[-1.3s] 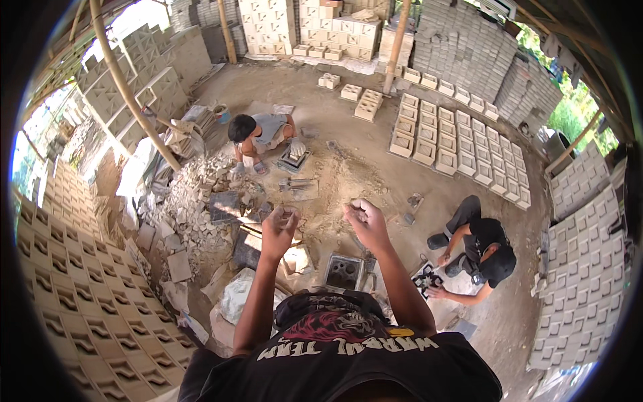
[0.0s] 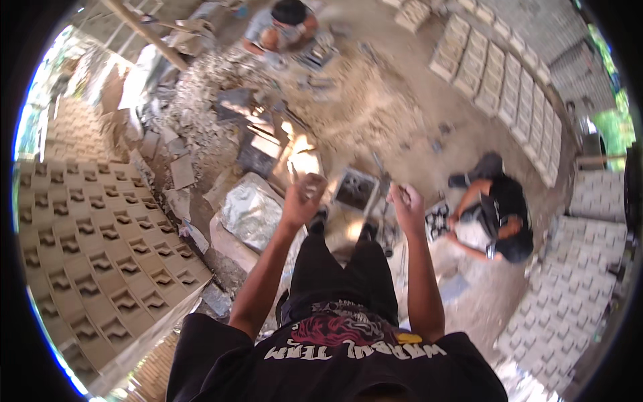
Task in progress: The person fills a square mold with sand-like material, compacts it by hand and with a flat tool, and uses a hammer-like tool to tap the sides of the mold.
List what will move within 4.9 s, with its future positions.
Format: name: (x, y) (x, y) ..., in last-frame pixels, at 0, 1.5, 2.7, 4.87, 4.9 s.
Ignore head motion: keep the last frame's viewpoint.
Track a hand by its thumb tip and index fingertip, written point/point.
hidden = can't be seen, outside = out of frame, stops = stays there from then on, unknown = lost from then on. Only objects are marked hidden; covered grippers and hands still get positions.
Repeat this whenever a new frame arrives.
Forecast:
left hand: (324, 184)/(324, 181) (344, 179)/(336, 176) (345, 179)/(340, 180) (348, 176)/(348, 181) (349, 175)/(349, 181)
right hand: (393, 187)/(391, 193) (374, 192)/(381, 192) (373, 197)/(379, 196) (365, 191)/(368, 191) (364, 190)/(367, 190)

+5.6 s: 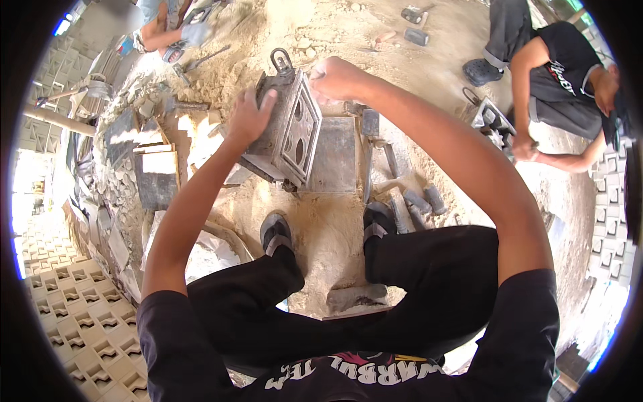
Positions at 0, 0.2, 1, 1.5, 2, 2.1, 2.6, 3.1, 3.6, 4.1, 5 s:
narrow metal tube: (417, 201) (417, 201) (417, 201) (407, 197) (399, 145) (362, 148) (319, 135) (315, 129) (310, 132) hidden hidden
left hand: (274, 95)/(257, 85) (291, 109)/(287, 90) (374, 172)/(368, 161) (384, 184)/(377, 176) (269, 103)/(254, 94) (265, 110)/(250, 99) (272, 116)/(259, 105) (273, 115)/(262, 105) (267, 118)/(256, 109) (274, 113)/(264, 104) (340, 83)/(336, 75)
right hand: (316, 88)/(315, 87) (369, 105)/(368, 99) (413, 186)/(412, 178) (407, 192)/(407, 185) (385, 133)/(382, 141) (343, 141)/(343, 143) (324, 130)/(323, 136) (317, 118)/(319, 127) (322, 137)/(321, 131) (315, 123)/(313, 128) (445, 177)/(455, 175)

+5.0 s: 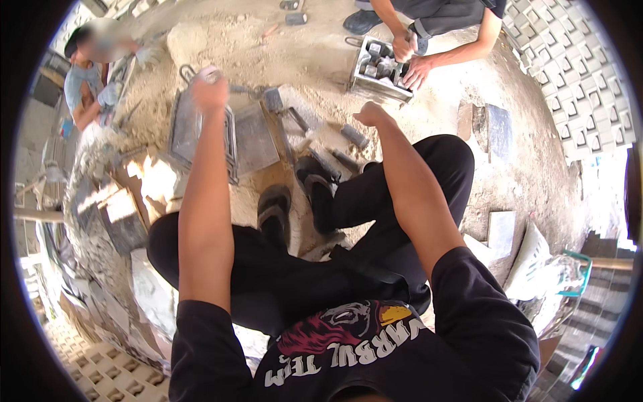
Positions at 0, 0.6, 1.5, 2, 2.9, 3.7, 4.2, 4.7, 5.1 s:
medium metal tube: (355, 136) (348, 135) (255, 88) (238, 106) (221, 106) (235, 138) (214, 129) (209, 126) hidden
left hand: (222, 75)/(218, 71) (323, 138)/(320, 129) (204, 110)/(192, 97) (195, 106)/(189, 103) stops
right hand: (353, 117)/(364, 112) (348, 150)/(355, 137) (261, 89)/(267, 93) (243, 105)/(252, 107) (233, 102)/(241, 104) (248, 139)/(251, 142) (224, 134)/(227, 126) (224, 108)/(229, 103) (216, 97)/(215, 98)

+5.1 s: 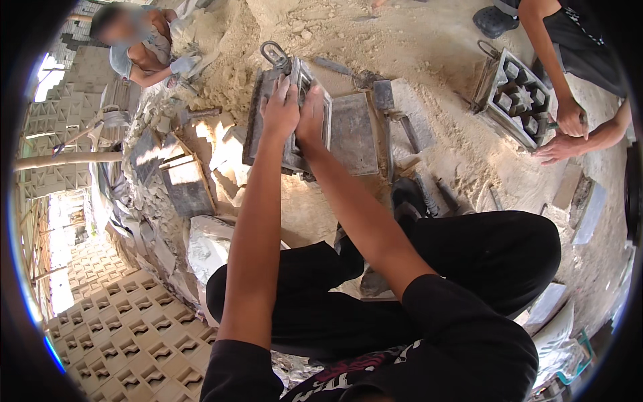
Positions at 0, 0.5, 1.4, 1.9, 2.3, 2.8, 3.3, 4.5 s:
wide metal tube: hidden hidden hidden hidden (470, 203) (427, 136) (329, 141) (309, 140)
left hand: (293, 86)/(286, 76) (288, 84)/(282, 75) (279, 80)/(272, 70) (418, 148)/(415, 137) (439, 166)/(435, 156) (356, 70)/(347, 56) (280, 95)/(260, 93) (274, 103)/(257, 103)
right hand: (323, 85)/(321, 80) (365, 89)/(348, 94) (382, 126)/(391, 119) (444, 200)/(456, 188) (462, 197)/(473, 191) (434, 138)/(435, 124) (333, 144)/(340, 129) (309, 126)/(307, 126)

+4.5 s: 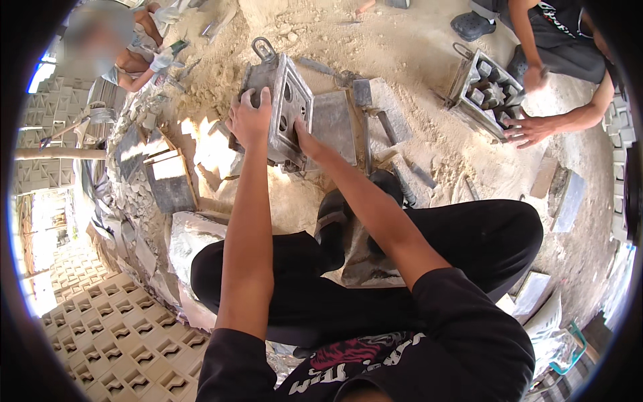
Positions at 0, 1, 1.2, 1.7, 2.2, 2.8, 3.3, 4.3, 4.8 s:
square metal mold with round holes: (275, 112) (289, 119) (280, 116) (285, 116) (279, 116) (278, 111) (278, 107) (284, 113) (414, 208)
thin metal tube: (422, 175) hidden hidden (395, 110) (333, 98) (321, 93) (309, 96) hidden hidden
left hand: (267, 91)/(251, 91) (293, 84)/(264, 76) (281, 82)/(256, 76) (291, 80)/(270, 70) (290, 84)/(281, 72) unknown
right hand: (298, 117)/(295, 119) (418, 167)/(419, 159) (413, 162)/(414, 155) (398, 105)/(405, 102) (346, 96)/(344, 98) (336, 90)/(332, 95) (306, 94)/(309, 98) (348, 84)/(334, 105) (490, 60)/(502, 63)

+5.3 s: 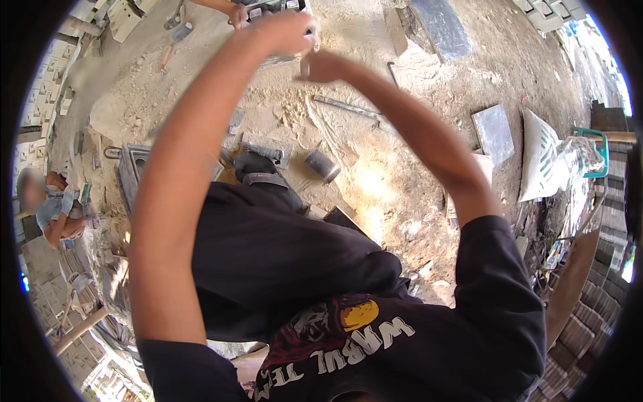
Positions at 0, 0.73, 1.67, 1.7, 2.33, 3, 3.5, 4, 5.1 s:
square metal mold with round holes: (133, 173) (133, 173) (145, 179) (145, 179) (143, 179) (141, 181) (143, 179) (143, 180) (138, 183)
wide metal tube: (323, 166) (274, 86) (137, 150) (137, 150) (136, 152) (135, 157) (131, 152) (139, 159) hidden
left hand: (314, 44)/(307, 32) (242, 36)/(237, 31) (133, 173)/(122, 172) (132, 173)/(122, 172) (133, 172)/(123, 172) (134, 171)/(123, 171) (133, 172)/(123, 171) (133, 172)/(123, 172) (121, 180)/(126, 178)
right hand: (287, 82)/(312, 81) (277, 75)/(273, 84) (164, 156)/(149, 147) (164, 156)/(149, 147) (160, 161)/(150, 149) (163, 164)/(145, 149) (148, 161)/(143, 150) (151, 172)/(148, 162) (136, 173)/(145, 163)

